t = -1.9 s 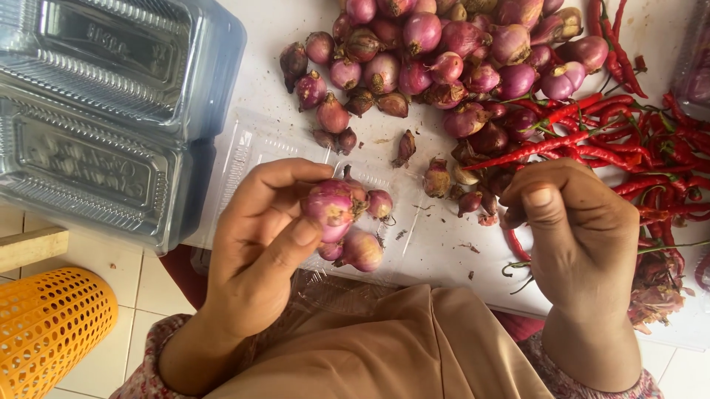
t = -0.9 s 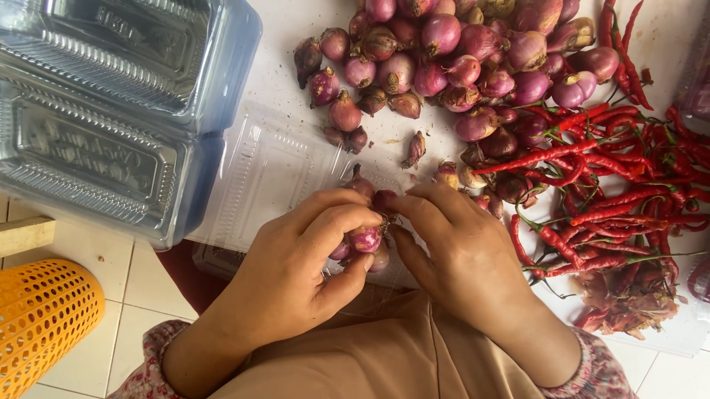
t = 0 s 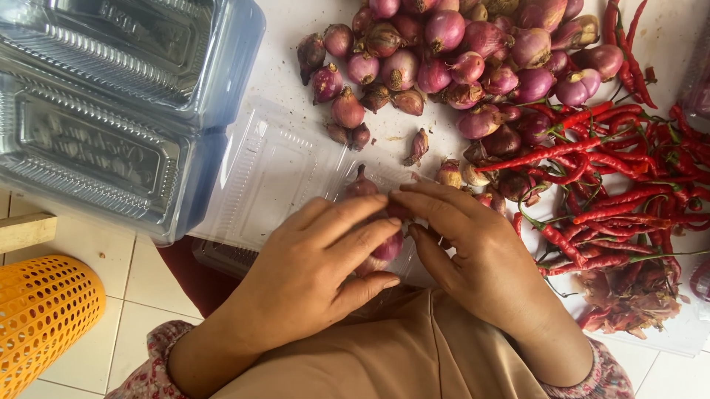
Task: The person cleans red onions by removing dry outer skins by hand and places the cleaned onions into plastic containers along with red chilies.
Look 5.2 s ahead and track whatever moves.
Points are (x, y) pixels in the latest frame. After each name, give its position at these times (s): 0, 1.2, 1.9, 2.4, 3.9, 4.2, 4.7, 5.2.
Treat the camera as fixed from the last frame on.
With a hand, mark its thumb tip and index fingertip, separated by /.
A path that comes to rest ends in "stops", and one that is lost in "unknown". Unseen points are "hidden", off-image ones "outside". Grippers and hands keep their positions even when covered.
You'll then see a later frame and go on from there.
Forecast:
glossy dark purple onion: (385, 244) (388, 228) stops
round dusky red onion: hidden hidden (431, 54) (394, 220) (429, 226) (432, 226) (434, 234) (440, 220)
left hand: (397, 277)/(396, 222) (380, 248)/(367, 222) (366, 231)/(359, 187) (390, 246)/(383, 202) (416, 253)/(420, 211) (422, 250)/(434, 214) (422, 256)/(429, 218) (333, 205)/(333, 197)
right hand: (417, 231)/(396, 195) (481, 123)/(484, 98) (429, 76)/(461, 29) (408, 247)/(421, 191) (456, 216)/(442, 204) (442, 240)/(442, 223) (459, 229)/(448, 225) (444, 243)/(446, 211)

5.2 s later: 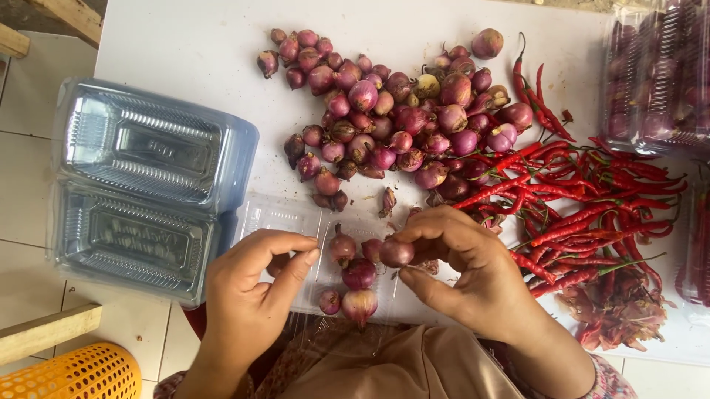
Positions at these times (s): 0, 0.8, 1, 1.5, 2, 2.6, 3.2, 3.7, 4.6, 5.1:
round dusky red onion: (396, 253) (347, 269) (336, 273) hidden hidden hidden hidden hidden hidden (339, 241)
small magenta onion: hidden hidden hidden hidden (373, 222) (366, 230) (379, 241) (383, 233) (348, 258) (328, 273)
large pink and yellowish onion: (359, 305) (359, 305) (359, 305) (359, 305) (359, 305) (359, 305) (359, 305) (366, 272) (356, 279) (356, 279)
small pointed red onion: (330, 301) (330, 301) (330, 301) (330, 301) (330, 301) (330, 301) (333, 277) (335, 262) (343, 298) (343, 298)
left hand: (312, 253)/(312, 246) (346, 282)/(342, 277) (358, 296)/(340, 270) (349, 256)/(341, 234) (371, 238)/(367, 198) (366, 252)/(366, 214) (371, 302)/(354, 239) (350, 282)/(345, 249) (339, 280)/(333, 278) (338, 204)/(341, 177)
right hand: (403, 271)/(398, 245) (351, 282)/(353, 272) (371, 246)/(361, 233) (375, 162)/(366, 146) (367, 245)/(386, 221) (386, 233)/(384, 229) (380, 252)/(374, 225) (386, 246)/(383, 220) (366, 250)/(355, 244) (383, 164)/(378, 142)

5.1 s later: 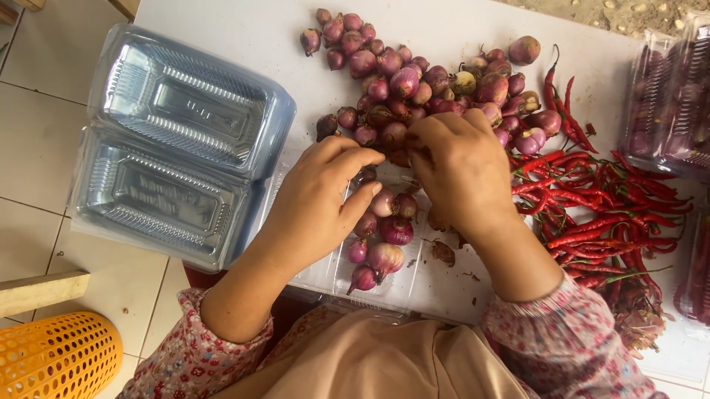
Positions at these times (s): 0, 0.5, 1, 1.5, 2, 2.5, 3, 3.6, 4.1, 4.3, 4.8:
small pale pink onion: hidden (409, 209) (406, 220) (410, 222) (408, 232) (407, 231) (412, 237) (397, 277) (388, 291) stops
plump pink onion with pale patch: (394, 135) (394, 135) (394, 135) (394, 135) (394, 135) (394, 135) (394, 135) (394, 135) (394, 135) (394, 135) (401, 170)
left hand: (374, 185)/(380, 158) (413, 223)/(410, 196) (418, 235)/(421, 209) (426, 235)/(414, 217) (429, 250)/(407, 225) (430, 260)/(401, 223) (427, 267)/(410, 228) (398, 291)/(404, 279) (384, 243)/(390, 222) (377, 232)/(383, 200) (369, 214)/(370, 193)
right hand: (416, 154)/(415, 130) (422, 220)/(428, 217) (420, 234)/(422, 204) (425, 229)/(422, 209) (417, 240)/(415, 223) (428, 230)/(422, 216) (443, 224)/(444, 226) (464, 249)/(461, 228) (455, 190)/(448, 170) (424, 155)/(421, 140) (396, 149)/(401, 133)

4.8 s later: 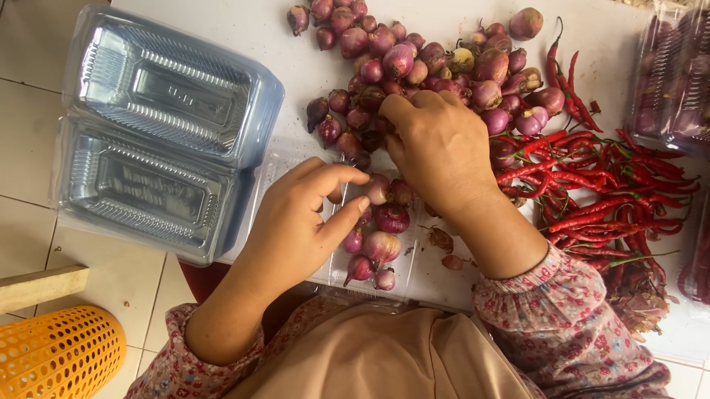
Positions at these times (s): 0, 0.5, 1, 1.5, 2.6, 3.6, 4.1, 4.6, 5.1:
plump pink onion with pale patch: (400, 154) (409, 199) (418, 209) (418, 206) (407, 200) (432, 223) (421, 242) (418, 228) (423, 234)
left hand: (364, 201)/(365, 179) (417, 230)/(412, 174) (427, 231)/(415, 194) (416, 229)/(415, 189) (410, 217)/(406, 188) (431, 235)/(431, 211) (411, 250)/(424, 227) (403, 228)/(419, 209) (410, 233)/(426, 217)
right hand: (393, 133)/(397, 116) (435, 215)/(427, 179) (446, 197)/(445, 203) (450, 199)/(437, 176) (467, 189)/(447, 191) (462, 228)/(458, 203) (478, 218)/(475, 214) (460, 239)/(454, 198) (446, 233)/(446, 218)

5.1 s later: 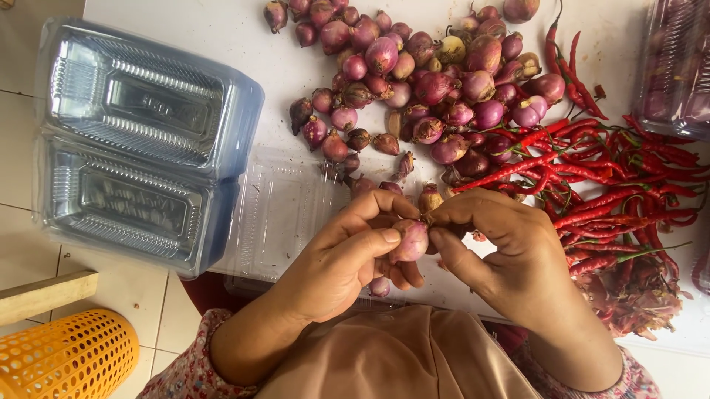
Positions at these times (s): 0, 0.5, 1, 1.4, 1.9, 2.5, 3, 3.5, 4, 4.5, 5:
plump pink onion with pale patch: (408, 239) (407, 239) (414, 232) (405, 229) (411, 234) (406, 229) (404, 234) (392, 235) (395, 244) (385, 281) (393, 258)
left hand: (396, 237)/(414, 219) (394, 234)/(412, 221) (407, 233)/(421, 216) (421, 258)/(414, 222) (420, 258)/(413, 222) (412, 251)/(409, 208) (408, 253)/(409, 216) (400, 253)/(399, 223) (387, 279)/(373, 233) (344, 290)/(351, 281) (370, 289)/(361, 285)
right hand: (433, 236)/(434, 221) (443, 221)/(436, 210) (439, 215)/(448, 204) (434, 226)/(437, 215) (449, 218)/(452, 212) (429, 255)/(432, 215) (448, 230)/(426, 225) (466, 210)/(471, 216) (394, 270)/(395, 212) (400, 302)/(385, 290) (387, 273)/(384, 244)

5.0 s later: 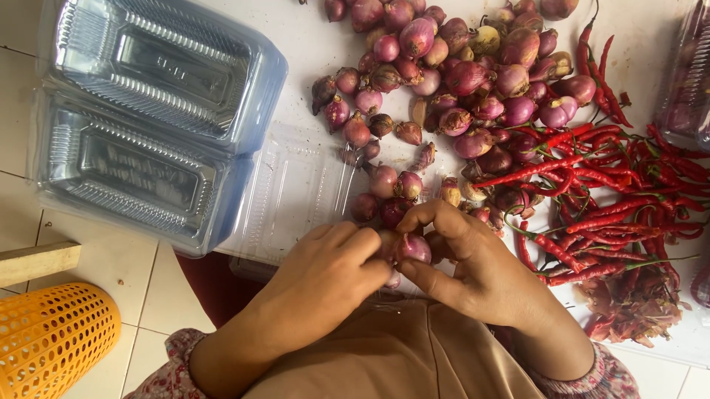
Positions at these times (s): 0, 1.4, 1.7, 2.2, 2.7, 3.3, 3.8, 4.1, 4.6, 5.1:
small pale pink onion: (392, 279) (367, 268) (354, 264) (346, 255) (345, 260) (358, 183) stops
plump pink onion with pale patch: (413, 250) (386, 280) stops
left hand: (382, 281)/(372, 276) (354, 278)/(368, 259) (340, 272)/(350, 260) (347, 279)/(343, 255) (338, 267)/(340, 262) (351, 200)/(359, 176) (353, 189)/(362, 170) (357, 191)/(362, 172) (371, 197)/(374, 175) (388, 196)/(371, 146)
right hand: (405, 265)/(404, 235) (403, 301)/(405, 282) (395, 284)/(388, 275) (403, 263)/(392, 251) (391, 259)/(375, 238) (394, 245)/(393, 222) (390, 207)/(391, 168) (394, 205)/(391, 170) (420, 177)/(426, 164) (433, 75)/(432, 48)

